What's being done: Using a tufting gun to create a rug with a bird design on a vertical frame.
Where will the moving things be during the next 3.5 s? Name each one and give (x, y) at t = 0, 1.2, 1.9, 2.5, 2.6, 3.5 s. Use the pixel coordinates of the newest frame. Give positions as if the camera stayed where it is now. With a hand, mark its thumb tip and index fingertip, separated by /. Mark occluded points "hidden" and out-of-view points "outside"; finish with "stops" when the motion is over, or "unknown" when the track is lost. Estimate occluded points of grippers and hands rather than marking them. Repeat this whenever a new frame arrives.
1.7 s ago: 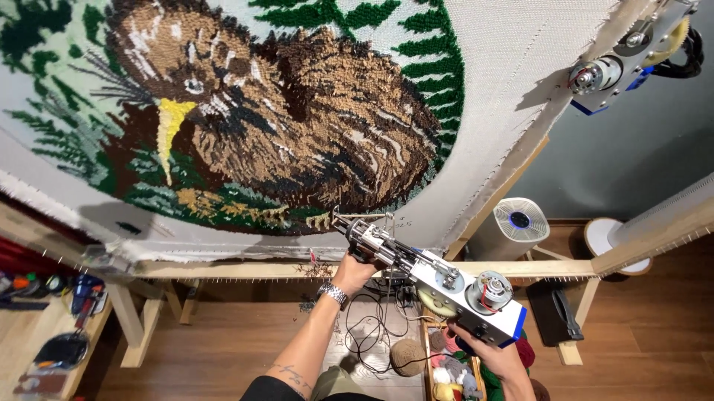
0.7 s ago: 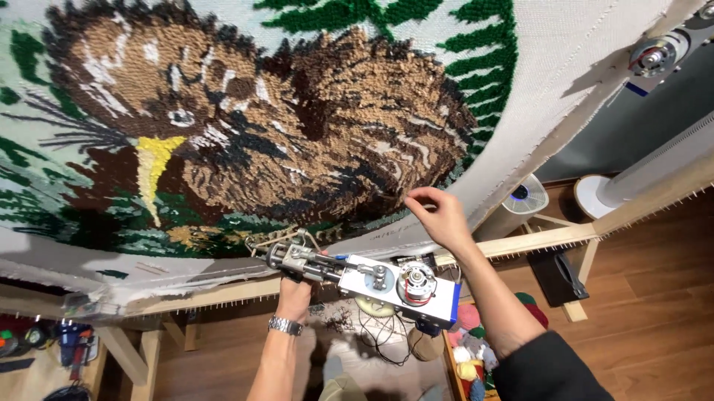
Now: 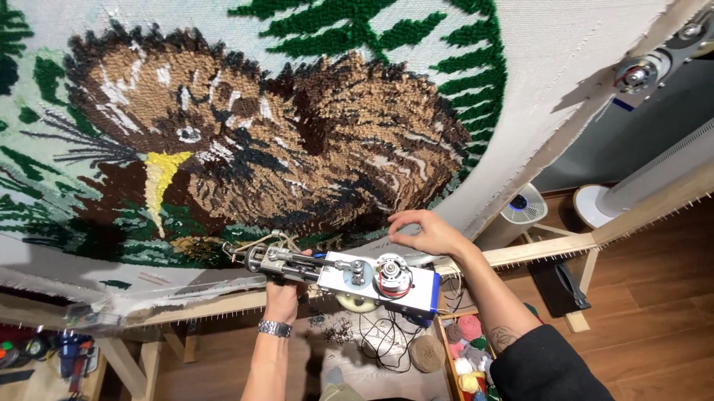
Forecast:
silver and blue tufting gun: (348, 276) (351, 280) (356, 271) (360, 276) (361, 276) (370, 275)
left hand: (302, 263)/(304, 254) (307, 273)/(315, 273) (303, 278)/(305, 276) (313, 273)/(315, 257) (314, 272)/(317, 256) (337, 274)/(340, 263)
right hand: (395, 238)/(392, 235) (412, 237)/(408, 181) (397, 250)/(390, 189) (394, 240)/(403, 178) (397, 238)/(407, 178) (448, 361)/(424, 302)

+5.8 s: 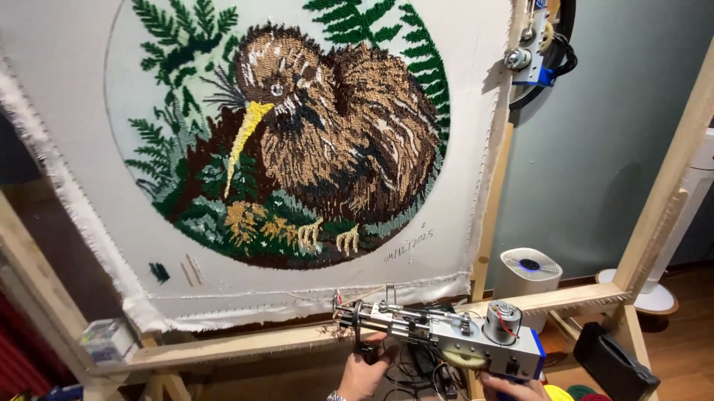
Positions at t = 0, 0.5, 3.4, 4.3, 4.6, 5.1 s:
silver and blue tufting gun: (455, 338) (458, 343) (449, 252) (539, 289) (560, 305) (541, 282)
left hand: (396, 349)/(388, 338) (398, 356)/(388, 340) (406, 239)/(404, 242) (490, 266)/(500, 268) (511, 281)/(523, 281) (494, 267)/(502, 266)
right hand: (486, 376)/(484, 371) (488, 384)/(494, 391) (517, 328)/(514, 300) (533, 315)/(547, 313) (550, 326)/(562, 325) (541, 307)/(539, 309)

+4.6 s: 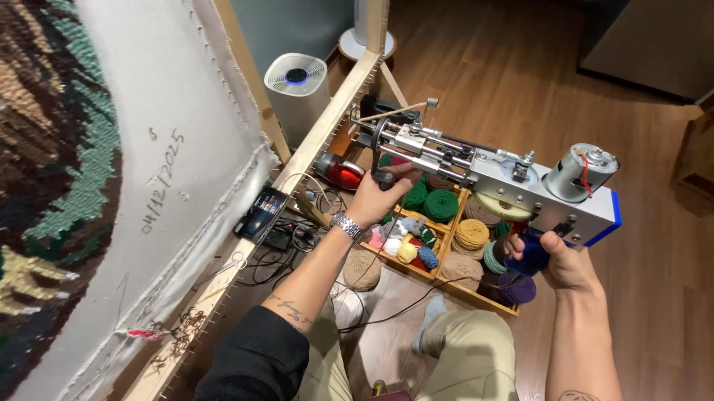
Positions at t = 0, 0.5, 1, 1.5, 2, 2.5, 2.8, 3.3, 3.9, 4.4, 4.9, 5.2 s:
silver and blue tufting gun: (500, 183) (458, 164) (403, 165) (343, 168) (291, 157) (258, 163) (245, 166) (253, 154) (292, 129) (303, 137) (294, 135) (285, 131)
left hand: (411, 181)/(415, 166) (378, 176)/(379, 163) (326, 196)/(321, 175) (260, 214)/(256, 190) (221, 204)/(218, 197) (189, 217)/(188, 212) (173, 225)/(168, 215) (168, 226)/(170, 209) (205, 194)/(202, 183) (218, 188)/(216, 176) (214, 198)/(208, 176) (203, 177)/(198, 172)
right hand: (545, 236)/(517, 206) (505, 211)/(483, 205) (449, 215)/(441, 206) (398, 208)/(396, 201) (356, 193)/(350, 182) (315, 184)/(307, 149) (307, 194)/(299, 151) (324, 201)/(336, 203) (391, 187)/(361, 161) (361, 193)/(374, 197) (359, 198)/(377, 208) (347, 197)/(352, 181)

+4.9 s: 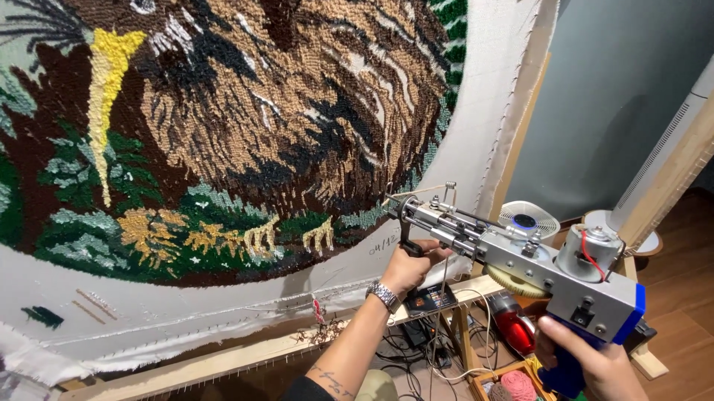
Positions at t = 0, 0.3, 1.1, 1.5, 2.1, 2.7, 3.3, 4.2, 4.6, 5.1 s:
silver and blue tufting gun: (517, 255) (512, 250) (497, 154) (484, 142) (456, 123) (448, 117) (439, 116) (433, 113) (434, 110) (421, 95)
left hand: (439, 259)/(442, 246) (445, 244)/(439, 241) (435, 156)/(437, 157) (423, 146)/(429, 149) (408, 134)/(415, 133) (406, 136)/(413, 129) (404, 128)/(411, 120) (400, 122)/(408, 119) (398, 121)/(405, 119) (386, 108)/(391, 105)
right hand: (540, 321)/(550, 339) (531, 313)/(542, 307) (510, 229)/(505, 214) (492, 210)/(489, 198) (459, 187)/(459, 178) (459, 179)/(475, 195) (453, 173)/(469, 139) (457, 175)/(474, 131) (464, 177)/(478, 123) (447, 157)/(460, 115)

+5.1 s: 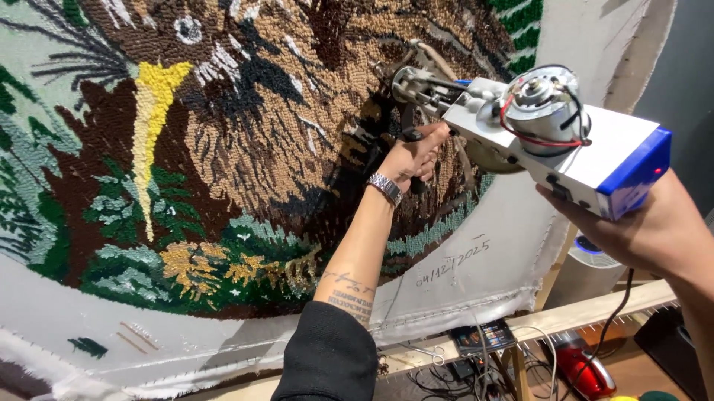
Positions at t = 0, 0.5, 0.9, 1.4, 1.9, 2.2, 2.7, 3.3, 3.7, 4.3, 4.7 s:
silver and blue tufting gun: (496, 117) (606, 126) (634, 134) (667, 141) outside outside (699, 182) (683, 192) (666, 182) (609, 173) (574, 162)
left hand: (448, 132)/(450, 126) (487, 158)/(514, 153) (500, 172)/(521, 179) (526, 176)/(560, 147) (575, 198)/(608, 186) (546, 221)/(558, 229) (552, 218)/(570, 206) (523, 247)/(519, 249) (531, 201)/(548, 204) (503, 189)/(517, 188) (489, 174)/(496, 180)
right hand: (542, 197)/(556, 142) (639, 202)/(626, 181) (659, 217)/(641, 191) (691, 228)/(667, 208) outside outside/(705, 246) outside/(688, 254) (710, 284)/(683, 260) (698, 277)/(680, 252) (643, 265)/(638, 251) (603, 254)/(605, 226)

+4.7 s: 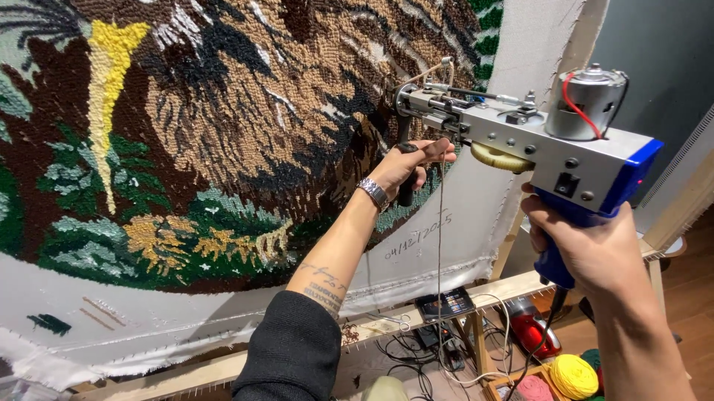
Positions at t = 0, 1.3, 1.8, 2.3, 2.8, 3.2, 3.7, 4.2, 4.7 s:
silver and blue tufting gun: (513, 131) (474, 125) (501, 123) (587, 129) (562, 145) (548, 135) (490, 121) (494, 119) (548, 128)
left hand: (443, 143)/(451, 151) (436, 144)/(432, 137) (441, 148)/(448, 124) (468, 160)/(478, 163) (473, 171)/(477, 170) (467, 166)/(476, 158) (448, 135)/(446, 132) (441, 129)/(446, 119) (460, 147)/(484, 139)
right hand: (529, 210)/(534, 188) (490, 195)/(502, 176) (516, 186)/(523, 169) (599, 205)/(587, 188) (585, 219)/(582, 197) (573, 214)/(574, 190) (512, 190)/(525, 148) (512, 187)/(531, 134) (569, 190)/(576, 180)

